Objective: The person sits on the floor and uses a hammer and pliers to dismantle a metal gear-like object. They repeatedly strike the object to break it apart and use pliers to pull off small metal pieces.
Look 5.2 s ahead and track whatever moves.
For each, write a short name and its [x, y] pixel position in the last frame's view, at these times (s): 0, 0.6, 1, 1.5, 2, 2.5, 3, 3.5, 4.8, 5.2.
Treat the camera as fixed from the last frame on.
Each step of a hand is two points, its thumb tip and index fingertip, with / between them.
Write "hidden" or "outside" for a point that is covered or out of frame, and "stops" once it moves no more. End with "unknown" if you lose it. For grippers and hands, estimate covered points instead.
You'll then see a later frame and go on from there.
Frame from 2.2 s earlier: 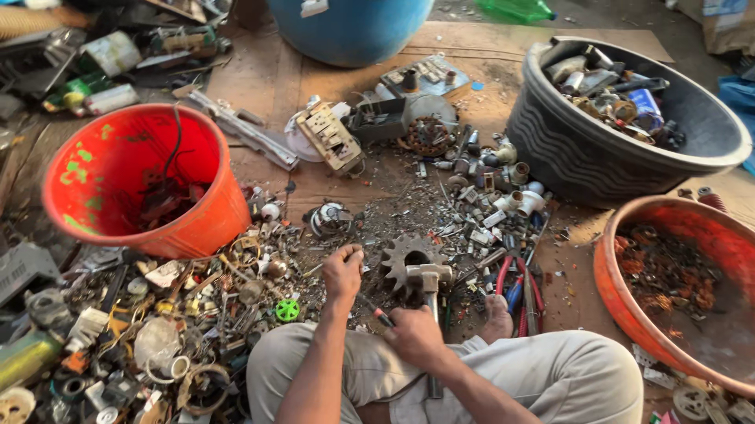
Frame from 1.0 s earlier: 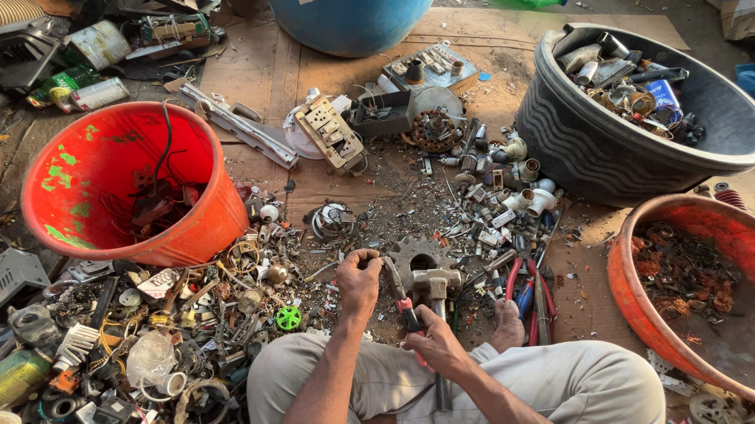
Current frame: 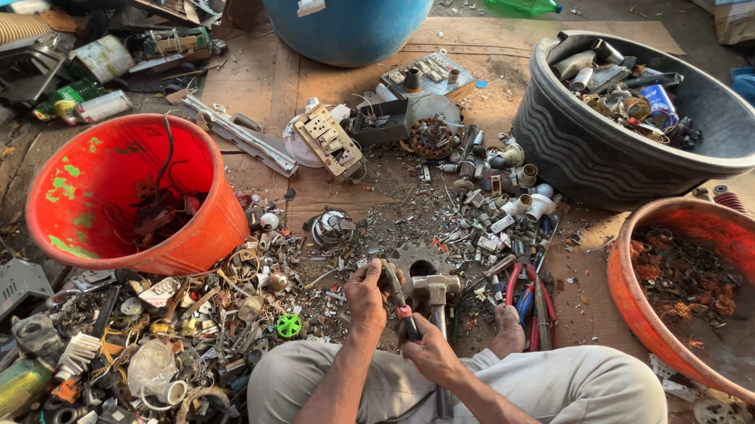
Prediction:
red and black handled pliers: [402, 307] [407, 310] [404, 319] stops
right hand: [405, 344]/[400, 331] [410, 341]/[404, 330] [409, 351]/[402, 337] [409, 356]/[403, 345] [427, 360]/[415, 344] [414, 353]/[399, 334] [410, 345]/[409, 337] [413, 356]/[407, 342] [410, 355]/[399, 341] [426, 357]/[417, 341]

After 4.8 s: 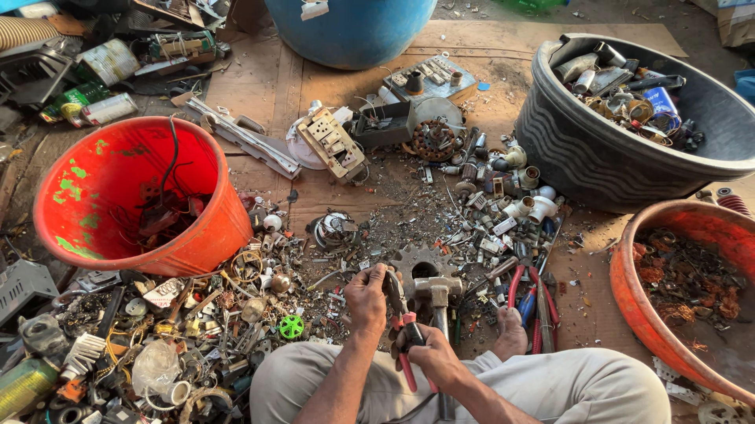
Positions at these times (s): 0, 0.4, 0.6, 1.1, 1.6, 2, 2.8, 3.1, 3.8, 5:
red and black handled pliers: [405, 318] [409, 320] [408, 318] [422, 312] [411, 318] [413, 318] [448, 313] [438, 317] [441, 330] [441, 355]
small metal piece: [387, 269] [386, 267] [385, 270] [380, 270] [392, 268] [390, 272] [402, 285] [404, 275] [406, 281] [477, 251]
left hand: [380, 264]/[388, 269] [378, 262]/[390, 267] [379, 261]/[388, 266] [368, 262]/[378, 267] [386, 264]/[394, 267] [392, 267]/[390, 272] [407, 276]/[406, 295] [406, 272]/[410, 283] [409, 276]/[411, 284] [477, 254]/[480, 263]
right hand: [412, 357]/[401, 344] [427, 359]/[418, 344] [417, 356]/[407, 345] [419, 345]/[418, 328] [420, 358]/[407, 340] [420, 353]/[419, 344] [476, 340]/[461, 325] [450, 352]/[447, 330] [453, 368]/[441, 353] [428, 345]/[423, 336]

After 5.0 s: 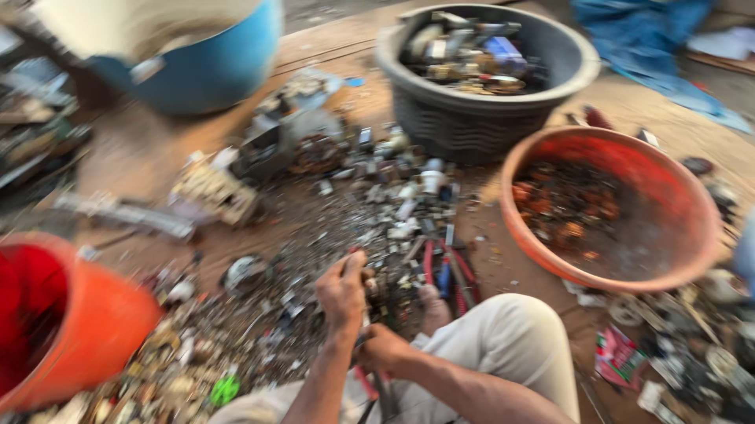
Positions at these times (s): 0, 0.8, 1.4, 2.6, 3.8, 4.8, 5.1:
red and black handled pliers: [367, 363] [352, 341] [409, 277] [370, 307] stops
metal-handled hammer: [380, 383] [380, 383] [380, 383] [380, 383] [380, 383] [359, 328] [362, 330]
small metal piece: [357, 256] [350, 228] [327, 280] [294, 291] [294, 288] [313, 304] [307, 301]
left hand: [357, 258]/[365, 265] [342, 222]/[353, 237] [327, 275]/[326, 280] [298, 285]/[299, 292] [298, 283]/[300, 285] [307, 300]/[310, 292] [306, 303]/[305, 297]
right hand: [352, 359]/[346, 352] [345, 367]/[346, 361] [414, 297]/[420, 289] [358, 227]/[359, 231] [325, 249]/[322, 242] [355, 330]/[365, 308] [357, 330]/[360, 340]

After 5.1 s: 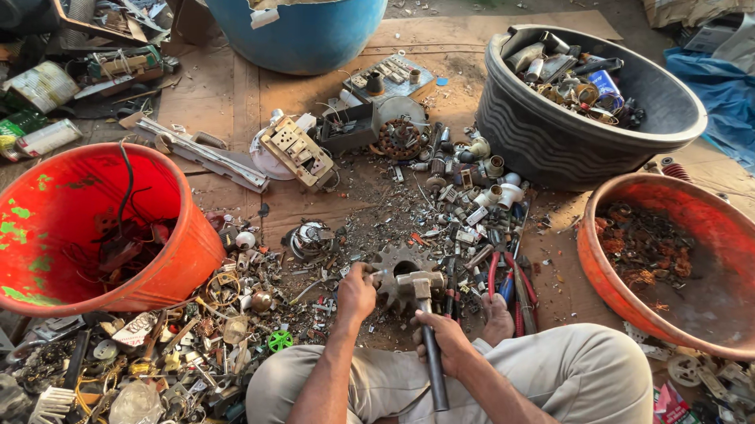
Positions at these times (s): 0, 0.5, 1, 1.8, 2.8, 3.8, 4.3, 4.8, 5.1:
metal-handled hammer: [425, 313] [407, 283] [411, 280] [423, 276] [403, 278] [417, 330] stops
small metal piece: [370, 272] [368, 272] [371, 275] [375, 272] [350, 261] [356, 254] stops
left hand: [370, 274]/[369, 269] [365, 284]/[363, 273] [364, 279]/[363, 268] [365, 284]/[367, 277] [350, 264]/[347, 262] [354, 259]/[351, 254] stops
right hand: [420, 312]/[418, 322] [406, 303]/[416, 293] [410, 297]/[421, 288] [417, 295]/[427, 284] [407, 293]/[417, 288] [387, 270]/[392, 271] [385, 275]/[393, 274] [416, 256]/[411, 254] [432, 273]/[420, 260]

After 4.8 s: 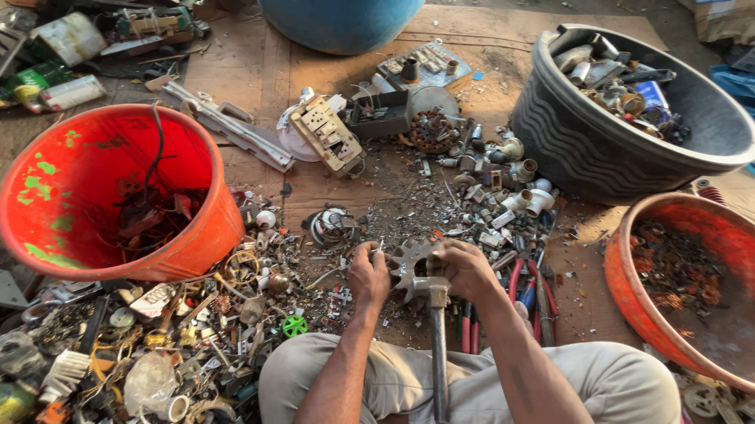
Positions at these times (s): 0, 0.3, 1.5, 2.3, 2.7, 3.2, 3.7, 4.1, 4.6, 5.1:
metal-handled hammer: [438, 326] [438, 326] [438, 309] [444, 272] [436, 267] [432, 272] [427, 270] [424, 275] [422, 278] [436, 270]
small metal piece: [380, 246] [379, 246] [395, 264] stops
left hand: [378, 250]/[376, 246] [379, 250]/[377, 245] [394, 267]/[389, 267] [383, 268]/[387, 274] [384, 266]/[384, 272] [383, 267]/[386, 269] [383, 273]/[383, 272] [384, 270]/[385, 272] [381, 273]/[383, 271] [380, 274]/[384, 281]
right hand: [441, 253]/[437, 251] [456, 271]/[445, 258] [432, 303]/[433, 300] [436, 287]/[440, 259] [433, 286]/[433, 260] [429, 294]/[428, 267] [427, 294]/[425, 270] [423, 294]/[426, 266] [422, 296]/[424, 268] [427, 290]/[431, 262]

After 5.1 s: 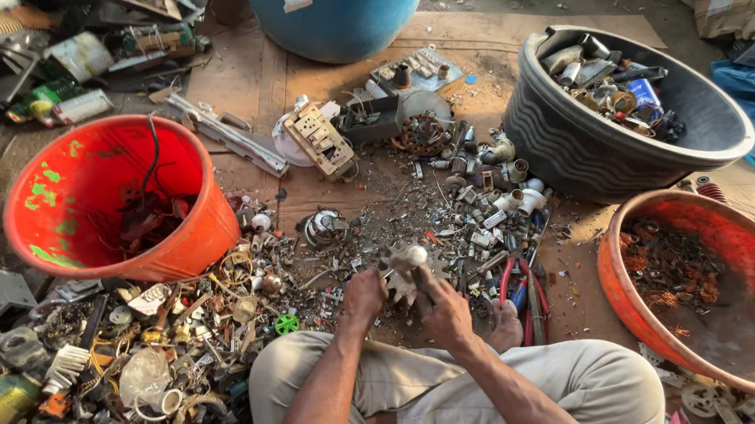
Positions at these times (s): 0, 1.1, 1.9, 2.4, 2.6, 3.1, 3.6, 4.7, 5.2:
metal-handled hammer: [422, 272] [436, 262] [417, 275] [416, 278] [422, 296] [422, 319] stops
small metal piece: [386, 272] [390, 273] [383, 275] [382, 274] [382, 275] [406, 282] [407, 289] [418, 291] [419, 291]
left hand: [374, 277]/[378, 284] [384, 282]/[379, 282] [379, 284]/[374, 282] [375, 285]/[374, 284] [378, 278]/[374, 277] [401, 290]/[400, 284] [406, 289]/[412, 298] [416, 299]/[417, 290] [412, 289]/[416, 293]
right hand: [417, 293]/[420, 265] [434, 287]/[433, 266] [419, 299]/[417, 269] [419, 301]/[416, 275] [420, 309]/[430, 281] [430, 283]/[431, 272] [420, 295]/[416, 289] [420, 293]/[420, 291] [421, 294]/[418, 301]

